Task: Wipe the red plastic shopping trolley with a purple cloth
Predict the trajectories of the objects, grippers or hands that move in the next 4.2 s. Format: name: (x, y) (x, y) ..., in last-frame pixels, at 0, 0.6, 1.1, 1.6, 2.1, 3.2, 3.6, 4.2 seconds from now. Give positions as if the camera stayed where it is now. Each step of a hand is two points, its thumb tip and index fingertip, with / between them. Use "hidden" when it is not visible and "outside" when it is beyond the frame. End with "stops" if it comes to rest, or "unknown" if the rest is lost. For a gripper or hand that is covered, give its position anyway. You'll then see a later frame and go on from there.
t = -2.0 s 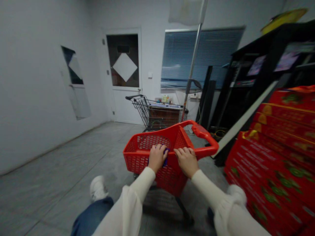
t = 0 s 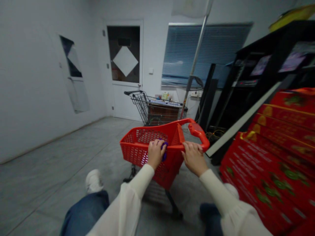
red plastic shopping trolley: (161, 149) (162, 148) (163, 146) (163, 144) (164, 143) (166, 143) (167, 143) (164, 142)
purple cloth: (162, 150) (173, 150) (170, 154) (164, 162) (159, 160) (154, 153) (149, 150) (147, 151)
left hand: (167, 144)/(167, 142) (173, 146)/(173, 143) (171, 158)/(171, 154) (165, 162)/(167, 158) (158, 159)/(159, 156) (152, 153)/(152, 151) (148, 148)/(148, 147) (145, 148)/(145, 147)
right hand: (183, 150)/(183, 144) (183, 153)/(181, 143) (180, 153)/(175, 143) (173, 152)/(169, 143) (165, 150)/(160, 142) (160, 150)/(156, 140) (160, 147)/(156, 139) (156, 147)/(152, 137)

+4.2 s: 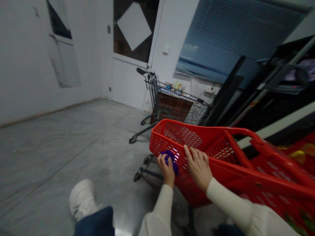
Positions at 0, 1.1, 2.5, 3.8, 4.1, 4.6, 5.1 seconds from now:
purple cloth: (170, 161) (160, 152) (187, 163) (169, 153) (173, 157) (160, 148) (183, 171)
left hand: (166, 155)/(165, 153) (157, 148)/(155, 146) (192, 167)/(191, 162) (172, 153)/(170, 149) (173, 155)/(171, 151) (159, 148)/(157, 145) (182, 165)/(180, 161)
right hand: (189, 160)/(185, 145) (185, 162)/(182, 145) (213, 164)/(200, 151) (203, 167)/(198, 153) (200, 164)/(199, 152) (200, 164)/(199, 152) (205, 167)/(199, 152)

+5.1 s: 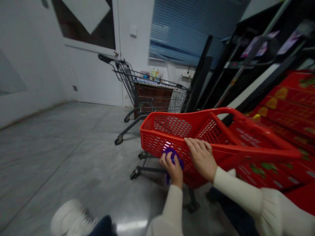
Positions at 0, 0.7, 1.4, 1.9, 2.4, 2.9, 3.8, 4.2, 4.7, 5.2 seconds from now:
red plastic shopping trolley: (197, 142) (210, 146) (216, 153) (220, 154) (223, 155) (223, 157) (226, 163) (225, 160) (226, 158) (223, 154)
purple cloth: (173, 159) (163, 140) (195, 158) (204, 157) (212, 159) (211, 160) (216, 164) (207, 162) (215, 161) (202, 155)
left hand: (171, 154)/(169, 151) (171, 131)/(169, 129) (203, 144)/(195, 140) (212, 142)/(204, 141) (222, 143)/(211, 142) (222, 144)/(212, 143) (229, 147)/(217, 145) (220, 144)/(210, 143) (230, 143)/(217, 141) (217, 138)/(207, 138)
right hand: (191, 151)/(184, 138) (210, 152)/(207, 140) (219, 160)/(212, 150) (249, 158)/(246, 157) (247, 159)/(239, 154) (272, 164)/(257, 153) (260, 170)/(250, 162) (280, 165)/(264, 156) (253, 155)/(253, 157) (255, 145)/(238, 134)

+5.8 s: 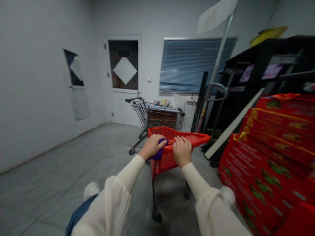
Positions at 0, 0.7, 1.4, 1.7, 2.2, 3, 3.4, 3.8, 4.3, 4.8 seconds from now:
purple cloth: (158, 151) (156, 146) (145, 151) (135, 147) (145, 143) (153, 141) (158, 142) (167, 139) (163, 144) (161, 142)
left hand: (165, 140)/(165, 140) (159, 138)/(157, 138) (162, 136)/(160, 136) (155, 134)/(152, 134) (157, 133)/(154, 133) (159, 134)/(156, 133) (162, 134)/(160, 134) (169, 137)/(166, 135) (169, 136)/(166, 135) (166, 135)/(164, 134)
right hand: (175, 143)/(174, 138) (177, 140)/(177, 134) (171, 139)/(170, 134) (170, 139)/(169, 134) (174, 140)/(173, 135) (172, 141)/(173, 135) (172, 142)/(172, 135) (180, 143)/(181, 137) (179, 142)/(177, 140) (175, 144)/(173, 139)

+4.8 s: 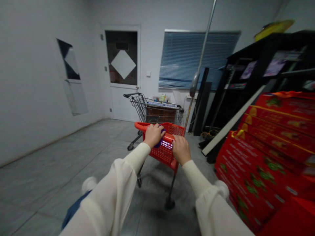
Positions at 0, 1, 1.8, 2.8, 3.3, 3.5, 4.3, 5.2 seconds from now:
red plastic shopping trolley: (162, 144) (167, 144) (168, 145) (171, 152) (172, 152) (171, 152) (170, 149) (169, 150)
purple cloth: (159, 139) (155, 141) (155, 141) (148, 144) (147, 147) (144, 144) (146, 146) (148, 151)
left hand: (165, 131)/(163, 130) (163, 134)/(161, 133) (160, 133)/(157, 133) (154, 143)/(150, 137) (151, 146)/(145, 140) (147, 145)/(144, 140) (150, 147)/(151, 142) (149, 151)/(150, 146)
right hand: (173, 140)/(172, 136) (175, 151)/(175, 141) (165, 141)/(168, 136) (161, 148)/(157, 139) (162, 154)/(151, 139) (161, 155)/(151, 140) stops

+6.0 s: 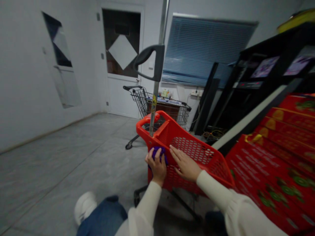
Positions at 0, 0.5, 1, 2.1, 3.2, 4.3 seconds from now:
purple cloth: (158, 155) (161, 155) (156, 156) (159, 152) (163, 160) (160, 154)
left hand: (161, 156)/(161, 150) (164, 156)/(164, 151) (156, 154)/(155, 149) (159, 152)/(157, 147) (163, 159)/(161, 154) (162, 154)/(160, 149)
right hand: (177, 166)/(169, 149) (185, 166)/(170, 157) (174, 158)/(163, 152) (174, 159)/(166, 153) (178, 160)/(170, 145) (182, 164)/(177, 149)

